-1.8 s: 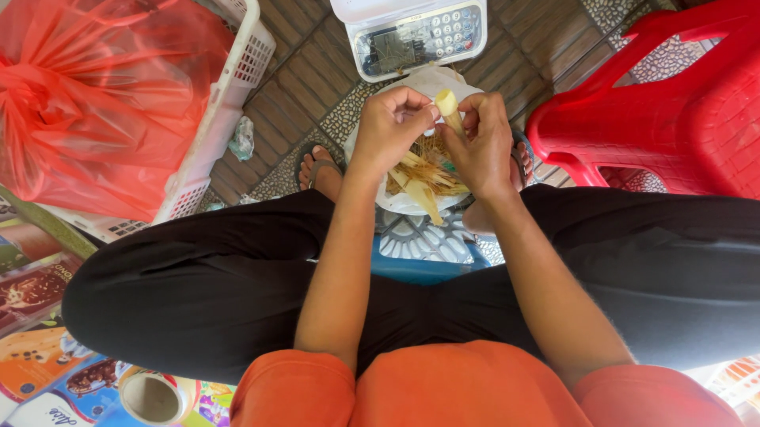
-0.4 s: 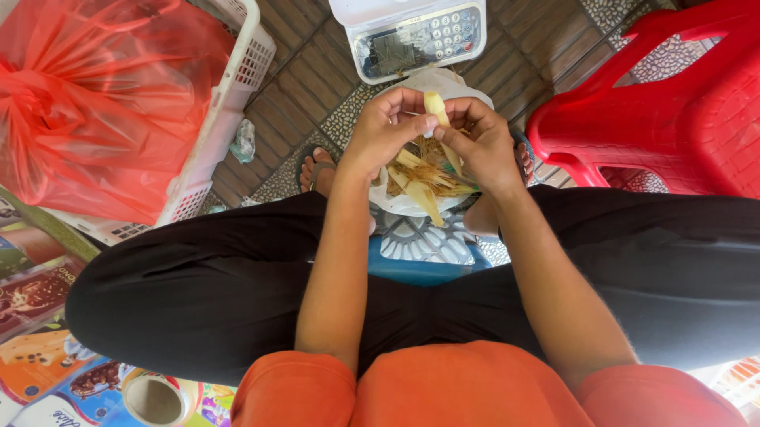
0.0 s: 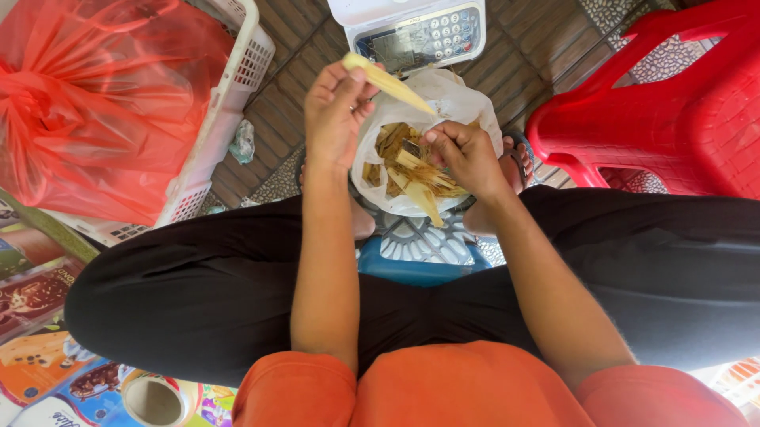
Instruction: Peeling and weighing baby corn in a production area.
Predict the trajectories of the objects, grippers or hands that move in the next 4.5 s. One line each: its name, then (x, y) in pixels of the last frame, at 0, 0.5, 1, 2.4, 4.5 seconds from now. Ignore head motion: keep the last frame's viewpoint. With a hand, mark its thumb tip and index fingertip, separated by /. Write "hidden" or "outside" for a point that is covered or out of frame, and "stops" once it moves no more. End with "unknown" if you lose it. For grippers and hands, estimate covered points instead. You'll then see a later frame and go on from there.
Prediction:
pale yellow baby corn: (389, 84) (425, 87) (460, 94) outside outside
left hand: (362, 71)/(362, 67) (394, 80)/(397, 82) (436, 106)/(416, 77) (341, 66)/(329, 80) unknown
right hand: (430, 135)/(423, 144) (438, 120)/(442, 89) (446, 114)/(451, 106) outside outside

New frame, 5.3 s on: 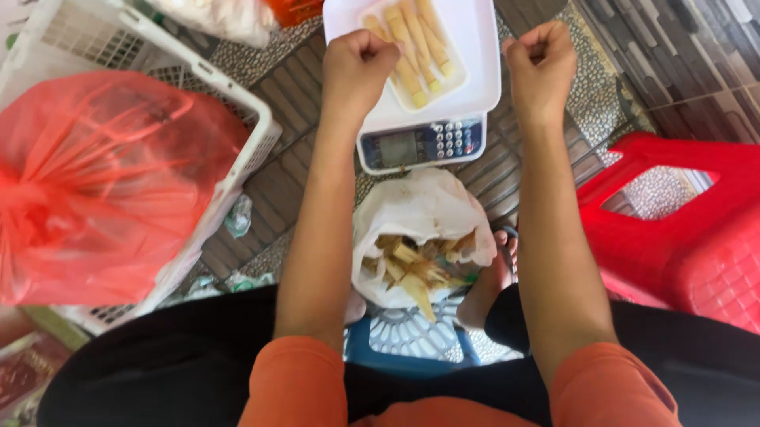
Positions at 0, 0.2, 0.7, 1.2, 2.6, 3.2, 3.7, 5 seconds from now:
baby corn in yellow-green husk: hidden hidden hidden hidden (411, 212) (413, 216) (415, 217) (427, 225)
green and clear utility knife: hidden hidden hidden hidden hidden (471, 280) (457, 260) (478, 287)
white plastic bag of husks: (422, 241) (422, 241) (419, 202) (423, 207) (421, 221) stops
left hand: (398, 45)/(386, 61) (413, 137)/(410, 160) (391, 178)/(388, 176) (410, 234)/(401, 206) (413, 222)/(407, 216) (424, 236)/(426, 206) (420, 230)/(423, 206) (433, 238)/(429, 214)
right hand: (507, 44)/(523, 46) (495, 97)/(500, 98) (424, 226)/(430, 213) (441, 202)/(442, 188) (455, 211)/(450, 209) (448, 249)/(447, 214) (442, 251)/(443, 213) (447, 231)/(453, 223)

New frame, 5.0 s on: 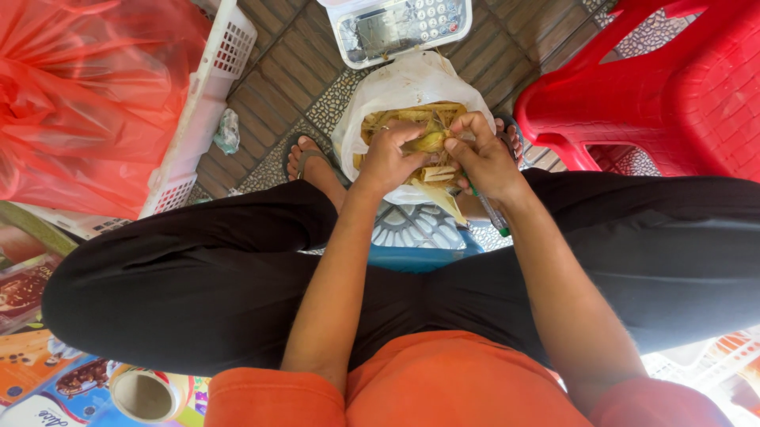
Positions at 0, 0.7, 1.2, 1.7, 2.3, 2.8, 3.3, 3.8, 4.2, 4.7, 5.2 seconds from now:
baby corn in yellow-green husk: (425, 141) (408, 118) (421, 120) (421, 119) (395, 109) (391, 102) (399, 111) (402, 114) (393, 108) (406, 116) (410, 119)
green and clear utility knife: (486, 204) (452, 176) (452, 173) (450, 176) (451, 177) (454, 187) (446, 201) (451, 173) (474, 165) (460, 174) (463, 172)
left hand: (433, 157)/(426, 130) (431, 134)/(398, 119) (432, 138)/(416, 114) (431, 138)/(423, 104) (395, 112)/(391, 89) (386, 100)/(382, 72) (402, 110)/(394, 85) (408, 122)/(403, 96) (403, 116)/(401, 93) (420, 124)/(421, 102) (427, 129)/(423, 104)
right hand: (448, 144)/(454, 134) (438, 123)/(439, 107) (446, 112)/(448, 117) (442, 106)/(440, 106) (453, 112)/(451, 121) (451, 161)/(461, 158) (427, 160)/(434, 148) (438, 170)/(461, 149) (459, 161)/(451, 120) (439, 155)/(441, 106) (440, 150)/(440, 111)

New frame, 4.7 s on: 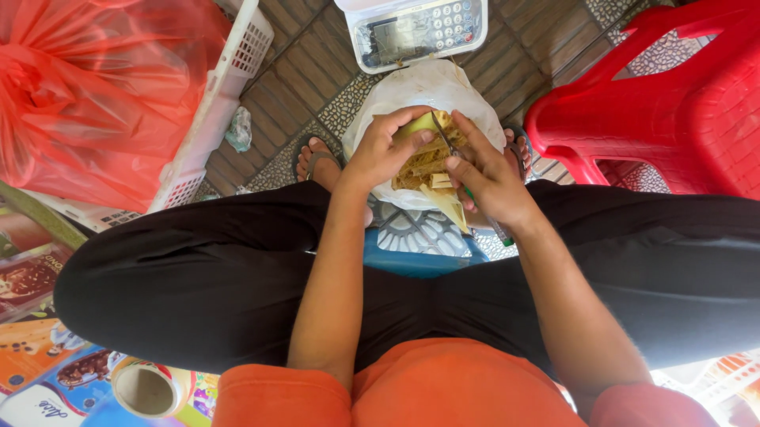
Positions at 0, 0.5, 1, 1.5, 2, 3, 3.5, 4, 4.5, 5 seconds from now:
baby corn in yellow-green husk: (418, 125) (422, 127) (428, 127) (434, 135) (397, 142) (425, 114) (447, 122) (435, 123) (399, 118) (401, 126)
green and clear utility knife: (470, 184) (473, 182) (475, 183) (483, 196) (465, 203) (453, 178) (469, 171) (465, 172) (463, 168) (464, 163)
left hand: (432, 133)/(433, 111) (439, 138)/(436, 113) (438, 142)/(437, 117) (439, 143)/(443, 124) (397, 107)/(404, 124) (425, 125)/(420, 99) (441, 129)/(447, 108) (433, 127)/(435, 110) (385, 93)/(419, 112) (391, 99)/(421, 115)
right hand: (450, 165)/(453, 116) (451, 160)/(452, 121) (454, 152)/(457, 125) (455, 143)/(457, 131) (434, 156)/(437, 150) (450, 121)/(452, 112) (481, 105)/(480, 109) (478, 109)/(480, 111) (458, 136)/(456, 137) (457, 173)/(472, 160)

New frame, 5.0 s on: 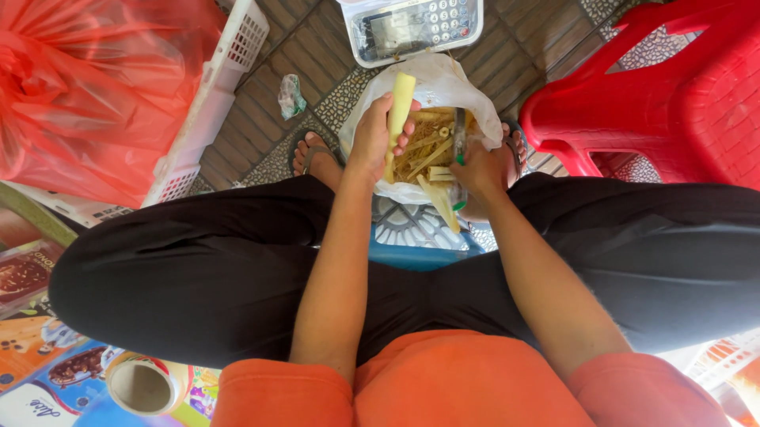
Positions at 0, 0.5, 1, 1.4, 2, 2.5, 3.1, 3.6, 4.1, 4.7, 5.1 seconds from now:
baby corn in yellow-green husk: (398, 119) (397, 114) (409, 120) (410, 128) (418, 129) (421, 124) (420, 125) (423, 119) (420, 115) (421, 113) (407, 97)
green and clear utility knife: (460, 157) (477, 163) (467, 180) (457, 189) (455, 189) (456, 186) (453, 184) (455, 180) stops
left hand: (387, 92)/(417, 107) (388, 98)/(409, 112) (397, 110)/(406, 135) (404, 115)/(408, 140) (414, 122)/(413, 134) (423, 130)/(425, 116) (421, 127)/(419, 120) (427, 124)/(429, 107) (426, 125)/(425, 103) (425, 127)/(427, 99) (415, 106)/(411, 78)
right hand: (453, 167)/(468, 154) (460, 167)/(465, 131) (459, 149)/(451, 113) (441, 155)/(438, 112) (442, 152)/(442, 115) (445, 148)/(450, 108) (443, 148)/(449, 107) (446, 144)/(454, 101) (446, 144)/(457, 98) (448, 143)/(457, 98) (457, 136)/(449, 99)

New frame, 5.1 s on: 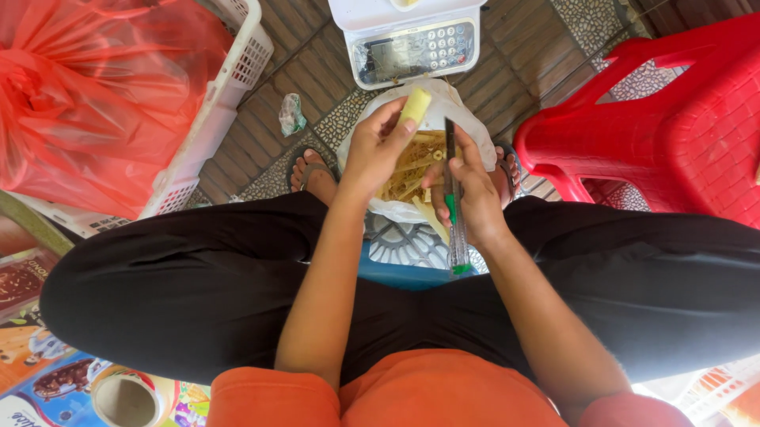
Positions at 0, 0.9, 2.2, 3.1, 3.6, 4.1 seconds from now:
baby corn in yellow-green husk: (408, 119) (395, 107) (400, 106) (436, 136) (437, 136) (426, 134)
green and clear utility knife: (455, 199) (440, 232) (434, 179) hidden hidden hidden
left hand: (416, 128)/(413, 101) (392, 101)/(398, 75) (396, 106)/(400, 81) (435, 146)/(433, 112) (424, 137)/(429, 119) (423, 123)/(423, 106)
right hand: (455, 158)/(449, 123) (420, 189)/(419, 164) (419, 177)/(430, 149) (450, 141)/(450, 139) (446, 138)/(448, 124) (442, 146)/(453, 123)

